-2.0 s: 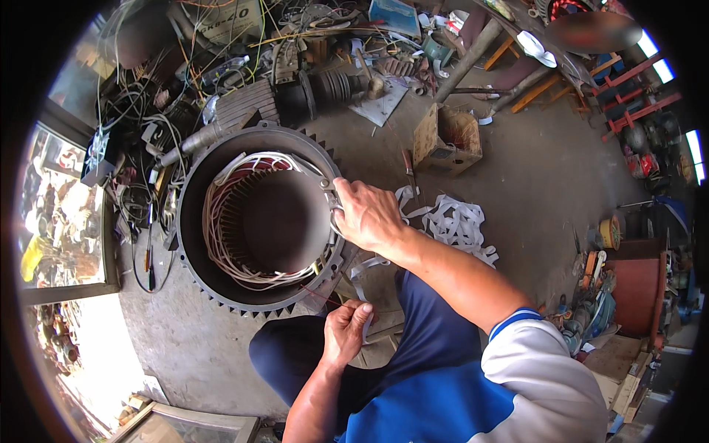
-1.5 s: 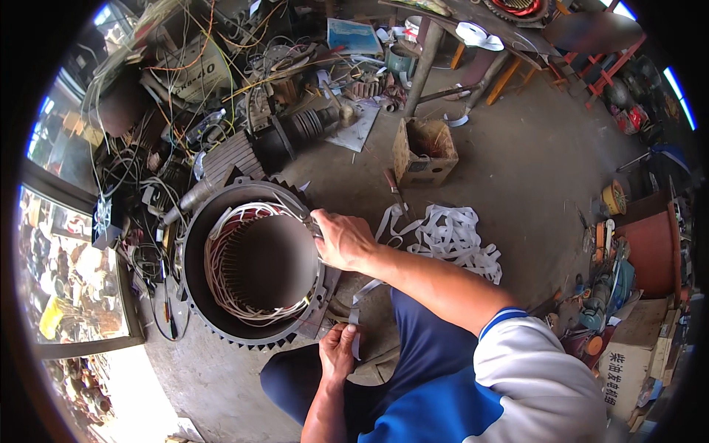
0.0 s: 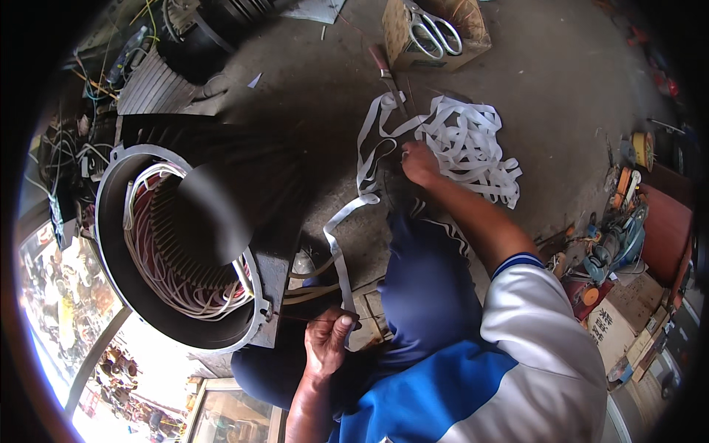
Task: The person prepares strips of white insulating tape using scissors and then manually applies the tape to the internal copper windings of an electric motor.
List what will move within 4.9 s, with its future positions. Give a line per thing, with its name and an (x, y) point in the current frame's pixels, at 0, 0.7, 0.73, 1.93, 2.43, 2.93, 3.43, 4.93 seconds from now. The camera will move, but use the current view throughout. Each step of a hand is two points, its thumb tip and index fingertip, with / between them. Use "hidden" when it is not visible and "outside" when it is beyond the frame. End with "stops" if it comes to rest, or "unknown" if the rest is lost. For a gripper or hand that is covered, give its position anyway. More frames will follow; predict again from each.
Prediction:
long white insulating tape: (460, 144) (401, 159) (402, 158) (430, 187) (391, 382) (468, 384) (372, 358) (369, 406)
thin red copper wire: (297, 318) (311, 320) (312, 319) (302, 315) (277, 405) (347, 393) (413, 368) hidden
thin red copper wire: hidden hidden hidden (439, 116) (463, 321) (388, 412) (430, 376) (369, 416)
left hand: (350, 316)/(354, 321) (359, 320)/(369, 328) (359, 321)/(368, 329) (359, 338)/(364, 338) (348, 422)/(363, 406) (411, 419)/(407, 409) (402, 409)/(406, 394) outside/(365, 428)
right hand: (405, 153)/(405, 149) (421, 114)/(425, 108) (421, 116)/(425, 110) (434, 123)/(429, 123) (449, 325)/(430, 330) (377, 414)/(371, 400) (410, 365)/(403, 362) (372, 422)/(360, 409)

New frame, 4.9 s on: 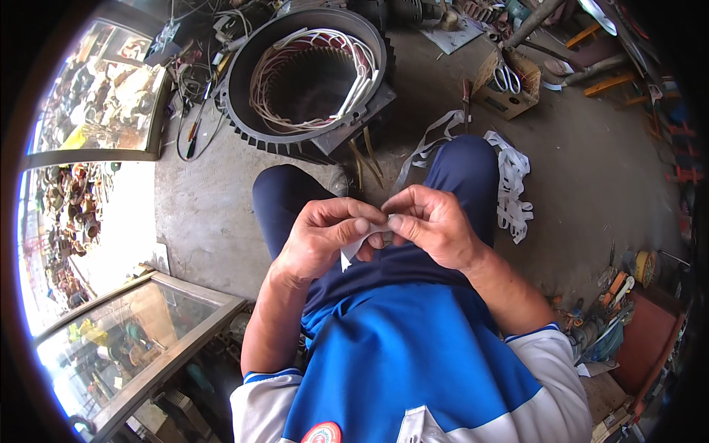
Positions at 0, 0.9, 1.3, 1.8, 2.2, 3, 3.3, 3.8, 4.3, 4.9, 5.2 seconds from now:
long white insulating tape: (421, 153) (407, 151) (399, 153) (395, 162) (392, 162) (384, 169) (382, 169) (392, 165) stops
thin red copper wire: (388, 217) (378, 202) (374, 222) (365, 205) (372, 214) (367, 230) (365, 230) (354, 224) (362, 228) (353, 226) (362, 227)
left hand: (365, 223)/(380, 223) (345, 194)/(352, 187) (334, 186)/(338, 185) (332, 217)/(338, 211) (341, 221)/(344, 213) (344, 229)/(355, 237) (337, 226)/(347, 228) (353, 232)/(357, 220) (351, 227)/(355, 224) (353, 239)/(365, 220) (358, 233)/(366, 219)
right hand: (390, 219)/(382, 210) (383, 214)/(374, 208) (374, 232)/(363, 226) (396, 212)/(382, 201) (389, 221)/(380, 211) (365, 239)/(372, 238) (360, 241)/(363, 242) (360, 227)/(370, 226) (368, 235)/(369, 230) (356, 228)/(366, 233) (365, 228)/(371, 235)

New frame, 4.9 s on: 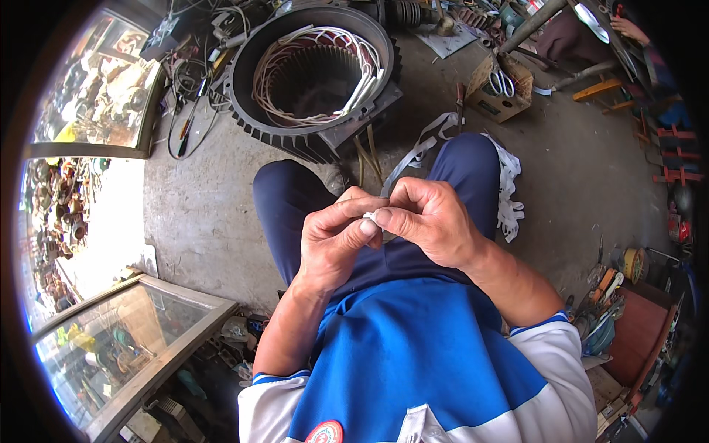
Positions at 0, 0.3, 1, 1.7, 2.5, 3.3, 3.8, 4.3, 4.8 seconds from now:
long white insulating tape: (414, 154) (411, 154) (405, 156) (395, 170) (396, 173) (412, 168) (416, 173) (407, 169) (415, 173)
thin red copper wire: (374, 213) (383, 214) (384, 229) (375, 244) (376, 239) (375, 211) (402, 247) (399, 224) (406, 239)
left hand: (376, 224)/(385, 207) (379, 219)/(386, 206) (366, 233)/(374, 215) (362, 252)/(358, 246) (352, 237)/(358, 234) (360, 222)/(357, 221) (393, 265)/(387, 262) (379, 227)/(366, 241) (392, 251)/(392, 244)
right hand: (378, 214)/(385, 220) (387, 214)/(390, 222) (375, 247)/(396, 231) (393, 244)/(401, 239) (389, 239)/(391, 244) (394, 210)/(394, 211) (416, 238)/(411, 241) (429, 231)/(423, 228) (430, 240)/(427, 241)

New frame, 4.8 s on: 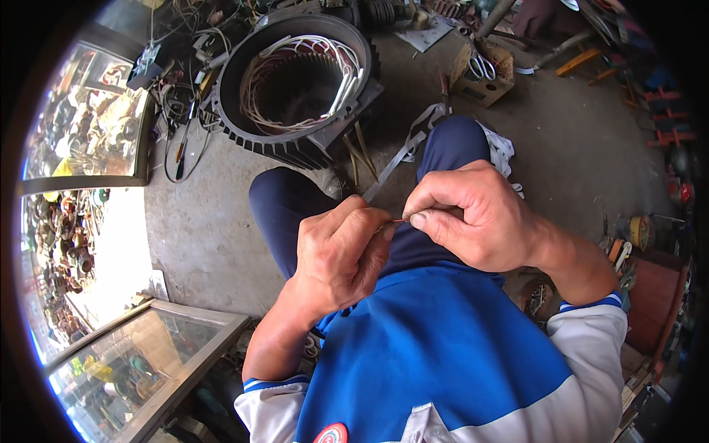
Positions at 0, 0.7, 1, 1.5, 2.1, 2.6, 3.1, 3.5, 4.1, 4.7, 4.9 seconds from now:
long white insulating tape: (399, 156) (401, 162) (397, 167) (393, 194) (381, 184) (354, 179) (338, 179) (331, 97) (360, 52) (395, 68) (408, 79)
thin red copper wire: (399, 220) (394, 232) (332, 154) (394, 196) (393, 189) (330, 167) (321, 142) (314, 77) (319, 58) (323, 61) (317, 69)
left hand: (387, 235)/(385, 227) (357, 260)/(353, 260) (318, 236)/(324, 248) (368, 249)/(366, 265) (399, 231)/(399, 206) (298, 195)/(292, 188) (291, 176)/(284, 176) (291, 102)/(289, 94) (305, 96)/(301, 84) (313, 92)/(316, 86) (299, 75)/(302, 69)
right hand: (422, 218)/(420, 220) (428, 201)/(446, 199) (452, 134)/(454, 137) (418, 144)/(413, 144) (382, 174)/(377, 172) (378, 157)/(375, 147) (370, 142)/(378, 135) (362, 68)/(363, 52) (341, 33)/(341, 30) (324, 29)/(327, 29) (321, 41)/(322, 40)

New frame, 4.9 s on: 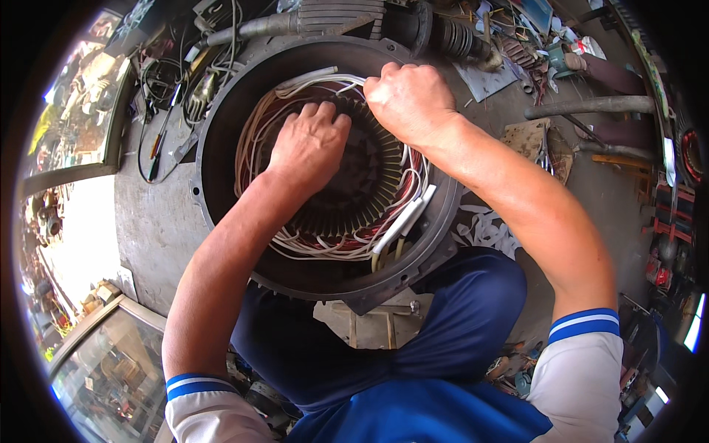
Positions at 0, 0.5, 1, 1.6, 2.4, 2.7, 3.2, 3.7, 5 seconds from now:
long white insulating tape: (485, 230) (503, 228) (343, 168) (287, 331) (204, 419) (210, 395) (181, 388) (234, 396) (138, 429)
thin red copper wire: (374, 174) (342, 218) (310, 263) hidden hidden hidden hidden hidden hidden
left hand: (334, 141)/(340, 127) (328, 158)/(325, 157) (257, 322)/(266, 316) (271, 378)/(238, 348) outside (211, 414)/(187, 395) outside (186, 421)/(187, 379) (124, 426)/(107, 420)
right hand: (385, 94)/(387, 90) (406, 82)/(408, 60) (365, 169)/(356, 140) outside (327, 164)/(337, 156) (227, 378)/(236, 375) (259, 275)/(243, 246) outside (215, 353)/(184, 355)

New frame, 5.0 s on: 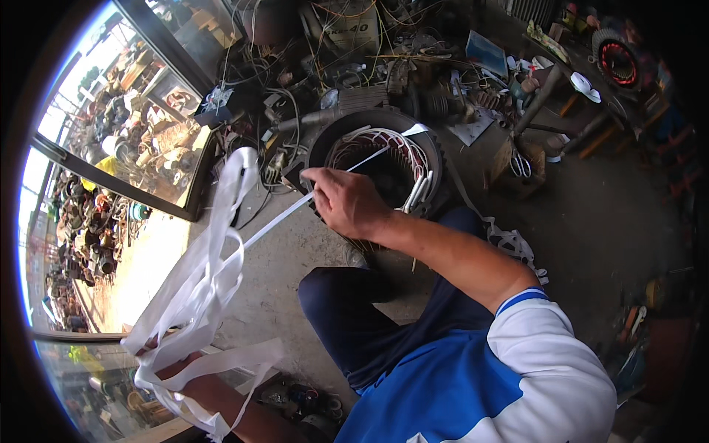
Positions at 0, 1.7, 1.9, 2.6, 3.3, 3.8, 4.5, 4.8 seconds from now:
long white insulating tape: (199, 293) (247, 248) (193, 320) (284, 279) (214, 326) (250, 274) (266, 323) (318, 313)
left hand: (169, 322)/(147, 321) (218, 269)/(196, 256) (170, 320)/(147, 311) (278, 271)/(271, 262) (176, 331)/(169, 332) (238, 271)/(235, 264) (249, 304)/(247, 289) (300, 284)/(302, 265)
right hand: (318, 204)/(309, 182) (305, 220)/(304, 190) (362, 175)/(361, 150) (214, 393)/(219, 385) (294, 186)/(299, 187) (296, 218)/(286, 192) (306, 267)/(315, 264) (308, 288)/(310, 280)

